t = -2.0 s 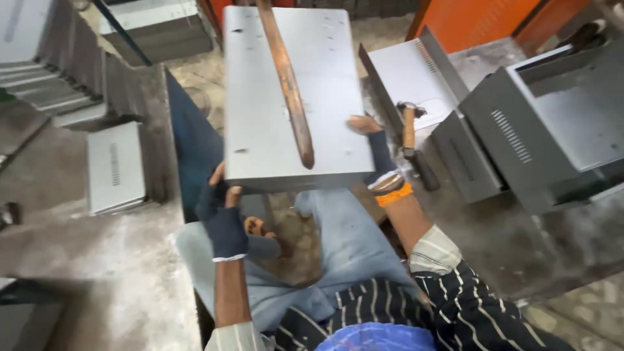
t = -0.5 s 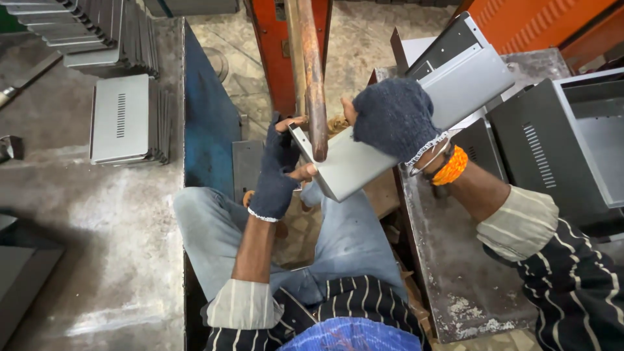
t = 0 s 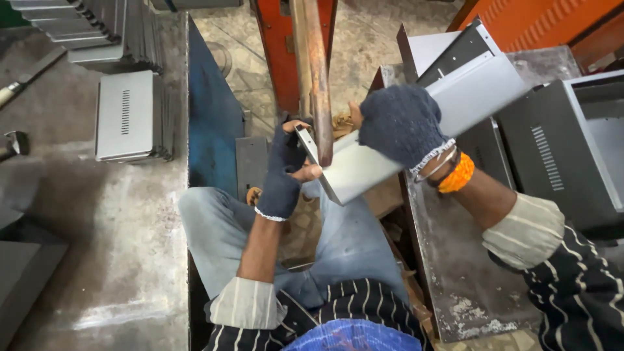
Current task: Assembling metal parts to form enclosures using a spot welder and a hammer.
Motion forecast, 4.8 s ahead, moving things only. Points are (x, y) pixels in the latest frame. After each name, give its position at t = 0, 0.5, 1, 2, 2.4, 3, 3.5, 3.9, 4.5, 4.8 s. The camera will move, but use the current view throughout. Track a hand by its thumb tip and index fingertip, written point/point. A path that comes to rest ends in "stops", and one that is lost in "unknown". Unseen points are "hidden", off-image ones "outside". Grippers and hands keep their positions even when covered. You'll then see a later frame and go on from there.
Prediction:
grey metal enclosure with vented ends: (409, 117) (402, 100) (396, 108) (348, 215) (230, 112) (225, 116) (228, 116) (227, 122) (240, 100) (247, 91)
left hand: (322, 171)/(304, 126) (316, 140)/(295, 100) (257, 130)/(289, 102) (252, 171)/(250, 182) (291, 99)/(270, 110) (278, 105)/(263, 106) (280, 106)/(263, 107) (279, 107)/(265, 113) (287, 90)/(274, 87) (292, 82)/(281, 80)
right hand: (355, 117)/(373, 126) (345, 87)/(363, 105) (350, 115)/(357, 110) (419, 162)/(405, 149) (337, 175)/(355, 111) (332, 165)/(358, 105) (333, 162)/(350, 111) (333, 167)/(347, 116) (352, 119)/(348, 98) (352, 115)/(351, 96)

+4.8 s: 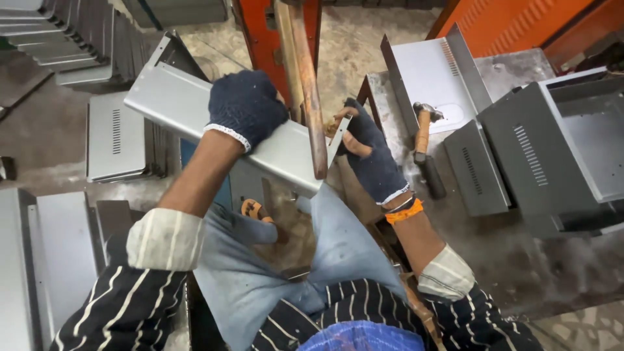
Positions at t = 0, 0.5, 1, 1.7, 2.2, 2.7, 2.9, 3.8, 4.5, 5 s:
grey metal enclosure with vented ends: (237, 117) (236, 144) (294, 244) outside (575, 147) stops
grey folded enclosure body with keyhole slots: (16, 265) (16, 265) (16, 265) (16, 265) (16, 265) (16, 265) (16, 265) (40, 237) (384, 129) (422, 131)
left hand: (281, 106)/(270, 105) (277, 122)/(262, 128) (343, 203)/(325, 218) (552, 295)/(579, 277) (436, 241)/(457, 212) (201, 196)/(200, 189) (86, 228)/(48, 216) (108, 273)/(48, 227) (301, 171)/(290, 134) (370, 202)/(367, 195)
right hand: (342, 135)/(339, 116) (336, 175)/(350, 128) (429, 189)/(398, 169) outside outside (268, 274)/(254, 262) (241, 283)/(237, 269) (152, 262)/(72, 241) (351, 175)/(355, 153) (394, 193)/(383, 178)

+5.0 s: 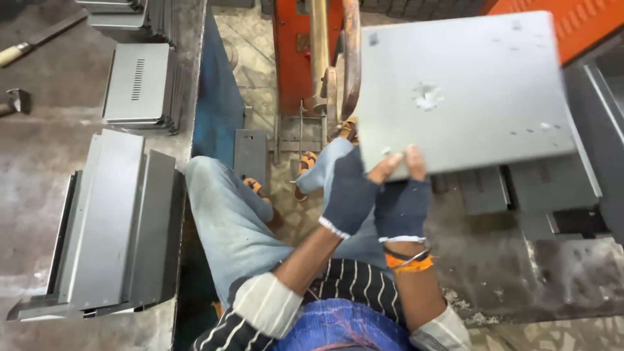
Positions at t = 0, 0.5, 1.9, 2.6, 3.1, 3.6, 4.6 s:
grey folded enclosure body with keyhole slots: (460, 96) (395, 100) (401, 108) (400, 106) (397, 99) (413, 62) (408, 64)
small grey vented end panel: (137, 82) (137, 82) (220, 130) (309, 152) (311, 142) (324, 98) (324, 100)
left hand: (395, 160)/(392, 156) (253, 98)/(259, 114) (246, 148)/(226, 116) (290, 133)/(310, 142) (327, 161)/(310, 135) (361, 162)/(312, 104) (351, 158)/(311, 105)
right hand: (416, 162)/(408, 149) (377, 165)/(368, 156) (385, 182)/(380, 169) (383, 173)/(378, 161) (385, 166)/(379, 153) (395, 116)/(388, 112) (392, 117)/(383, 111)

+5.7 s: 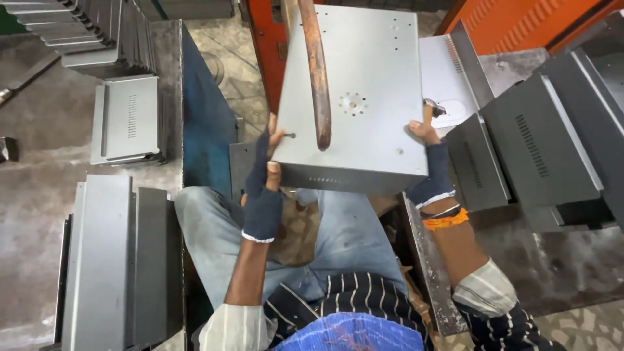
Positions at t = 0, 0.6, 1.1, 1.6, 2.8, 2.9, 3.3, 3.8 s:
grey folded enclosure body with keyhole slots: (353, 93) (368, 80) (367, 79) (364, 76) (355, 64) (358, 65) (346, 66) (322, 66)
small grey vented end panel: (346, 180) (355, 166) (357, 163) (356, 166) (354, 158) (356, 161) (339, 160) (315, 158)
left hand: (274, 160)/(277, 126) (289, 149)/(299, 135) (289, 148)/(301, 134) (286, 150)/(294, 138) (293, 167)/(283, 130) (289, 158)/(282, 133) (270, 157)/(267, 134) (244, 153)/(252, 152)
right hand: (416, 125)/(404, 117) (429, 117)/(410, 111) (429, 114)/(414, 108) (425, 116)/(406, 111) (422, 99)/(414, 109) (422, 101)/(401, 102) (409, 106)/(403, 96) (385, 101)/(361, 97)

